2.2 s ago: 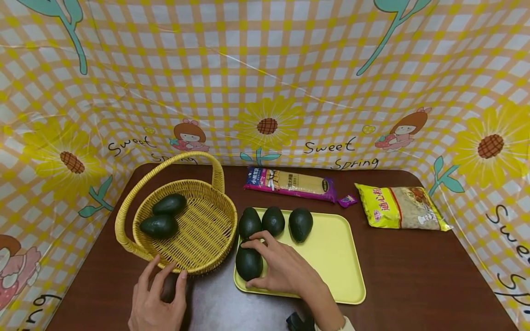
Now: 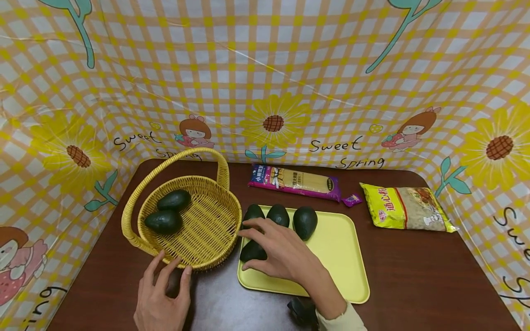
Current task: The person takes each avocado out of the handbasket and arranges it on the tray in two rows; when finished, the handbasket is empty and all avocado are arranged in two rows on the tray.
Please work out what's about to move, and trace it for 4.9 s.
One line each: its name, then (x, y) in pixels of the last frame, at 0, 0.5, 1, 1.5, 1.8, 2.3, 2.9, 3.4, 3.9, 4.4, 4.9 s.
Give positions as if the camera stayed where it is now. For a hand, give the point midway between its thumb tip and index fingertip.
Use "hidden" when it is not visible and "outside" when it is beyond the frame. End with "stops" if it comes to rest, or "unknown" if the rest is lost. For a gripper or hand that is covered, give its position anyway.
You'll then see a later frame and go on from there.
right hand: (254, 248) (235, 238) (217, 236) (201, 232) (191, 230) (185, 226) (176, 228) (175, 228) (178, 232) (184, 230) (181, 227)

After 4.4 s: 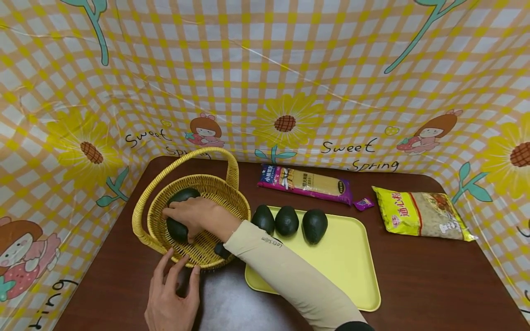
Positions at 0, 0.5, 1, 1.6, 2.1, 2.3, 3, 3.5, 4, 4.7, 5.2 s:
dark green avocado: (178, 227) (177, 225) (183, 225) (199, 228) (213, 229) (220, 229) (252, 229) (278, 229) (296, 234) (300, 253) (298, 263)
right hand: (192, 229) (189, 226) (195, 226) (210, 228) (222, 230) (229, 229) (259, 228) (287, 227) (305, 233) (310, 252) (307, 262)

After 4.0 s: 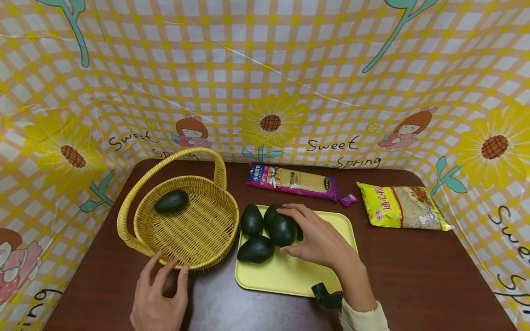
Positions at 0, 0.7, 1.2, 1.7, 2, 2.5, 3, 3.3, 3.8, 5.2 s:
dark green avocado: (282, 230) (286, 248) (285, 258) (286, 255) (286, 254) (288, 249) stops
right hand: (293, 229) (298, 247) (296, 257) (297, 257) (298, 257) (295, 251) (278, 238) (264, 234) (244, 232) (204, 219)

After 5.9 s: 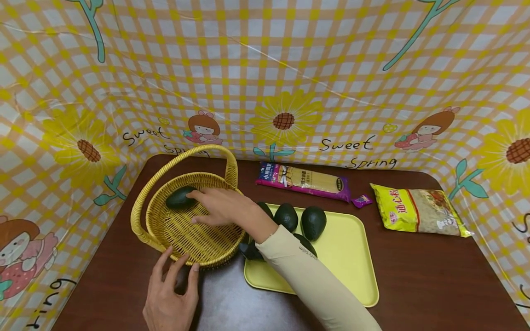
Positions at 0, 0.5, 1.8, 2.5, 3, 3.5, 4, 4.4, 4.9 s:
dark green avocado: (181, 198) (181, 198) (185, 202) (191, 204) (193, 202) (200, 205) (209, 209) (221, 213) (232, 216)
right hand: (204, 208) (200, 204) (197, 205) (202, 206) (204, 205) (209, 208) (218, 213) (228, 214) (239, 218)

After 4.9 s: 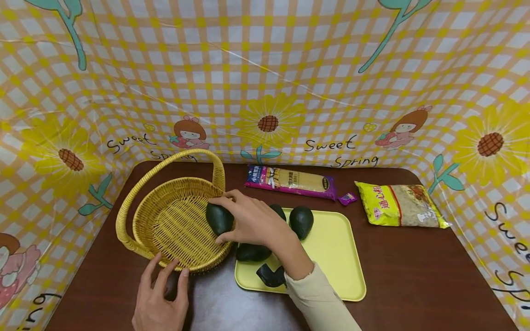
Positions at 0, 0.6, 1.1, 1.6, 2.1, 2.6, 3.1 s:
dark green avocado: (219, 218) (240, 223) (266, 224) (281, 225) (303, 230) (313, 243) (315, 255)
right hand: (227, 220) (246, 224) (272, 224) (291, 228) (311, 235) (321, 244) (323, 255)

